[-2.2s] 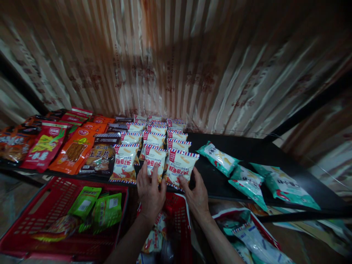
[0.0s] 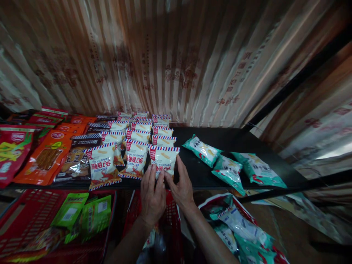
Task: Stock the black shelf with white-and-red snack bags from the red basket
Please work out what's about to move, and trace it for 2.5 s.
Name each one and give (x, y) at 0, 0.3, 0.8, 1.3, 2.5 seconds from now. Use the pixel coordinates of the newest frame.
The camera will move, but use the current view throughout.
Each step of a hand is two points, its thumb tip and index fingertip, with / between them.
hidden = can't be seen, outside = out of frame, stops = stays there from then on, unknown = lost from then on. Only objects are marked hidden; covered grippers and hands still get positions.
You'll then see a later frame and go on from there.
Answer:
right hand: (168, 172)/(178, 155) (167, 174)/(177, 156) (169, 180)/(178, 161) (169, 180)/(180, 161) (172, 180)/(177, 162)

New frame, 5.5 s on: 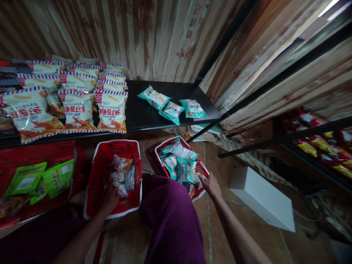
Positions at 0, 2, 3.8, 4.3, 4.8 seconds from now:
white-and-red snack bag: (120, 167) (122, 167) (131, 157) (131, 158) (132, 160)
left hand: (116, 193)/(120, 193) (127, 172)/(129, 172) (132, 169)/(131, 159) stops
right hand: (200, 174)/(205, 172) (206, 175)/(207, 169) (162, 147)/(163, 143) (185, 174)/(184, 167) (176, 166)/(175, 162)

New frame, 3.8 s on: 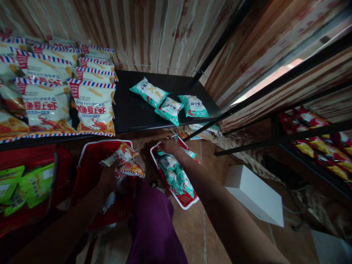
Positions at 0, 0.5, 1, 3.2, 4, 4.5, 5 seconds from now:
white-and-red snack bag: (123, 159) (124, 160) (124, 162) (82, 185) (100, 177) (101, 175) (112, 169)
red basket of teal snack bags: (176, 172) (180, 171) (179, 171) (181, 164) stops
left hand: (124, 175)/(122, 162) (124, 174)/(122, 163) (123, 175)/(122, 162) (73, 191)/(73, 187) (94, 177)/(96, 174) (98, 174)/(100, 171) (103, 169)/(106, 166)
right hand: (158, 148)/(159, 143) (182, 176)/(181, 169) (173, 168)/(171, 164) (81, 192)/(87, 176) (101, 177)/(104, 172) (109, 171)/(111, 170) (120, 158)/(124, 154)

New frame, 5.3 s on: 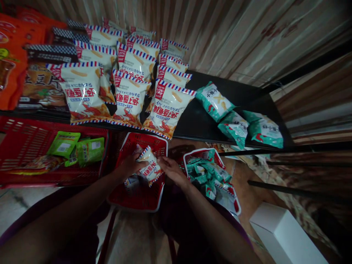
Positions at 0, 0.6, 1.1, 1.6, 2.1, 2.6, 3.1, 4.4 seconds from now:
white-and-red snack bag: (150, 166) (149, 161) (148, 160) (146, 161) (146, 161) (147, 161) (146, 160) (157, 161)
left hand: (150, 164)/(147, 161) (141, 149)/(141, 152) (136, 147)/(140, 150) (136, 146)/(137, 150) (136, 144)/(136, 148) (138, 145)/(139, 148) (149, 157)/(149, 155) (154, 168)/(152, 166)
right hand: (157, 160)/(155, 162) (157, 160)/(155, 163) (155, 160)/(155, 163) (153, 161)/(152, 164) (153, 161)/(152, 164) (154, 161)/(154, 165) (154, 161)/(153, 163) (169, 150)/(170, 153)

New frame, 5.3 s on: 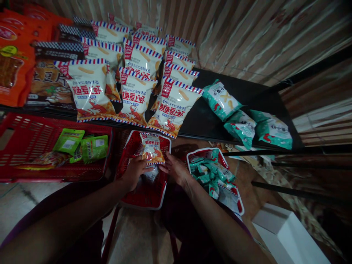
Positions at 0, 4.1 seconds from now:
right hand: (166, 152)/(164, 155) (158, 166)/(156, 167)

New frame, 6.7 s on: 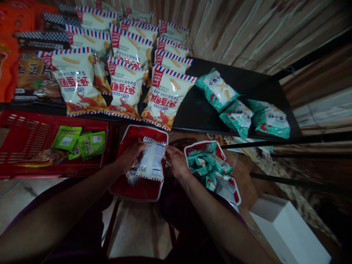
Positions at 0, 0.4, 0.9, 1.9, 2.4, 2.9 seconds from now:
white-and-red snack bag: (152, 159) (156, 154) (154, 148) (153, 142) (149, 144) (147, 147)
left hand: (148, 145)/(150, 148) (154, 161)/(153, 156) (151, 160)/(149, 151) (148, 150)/(148, 147) (148, 145)/(147, 146) (149, 148)/(148, 147)
right hand: (165, 146)/(166, 149) (171, 143)/(172, 147) (166, 145)/(166, 147) (160, 154)/(161, 152) (158, 157)/(158, 153) (159, 158)/(157, 142)

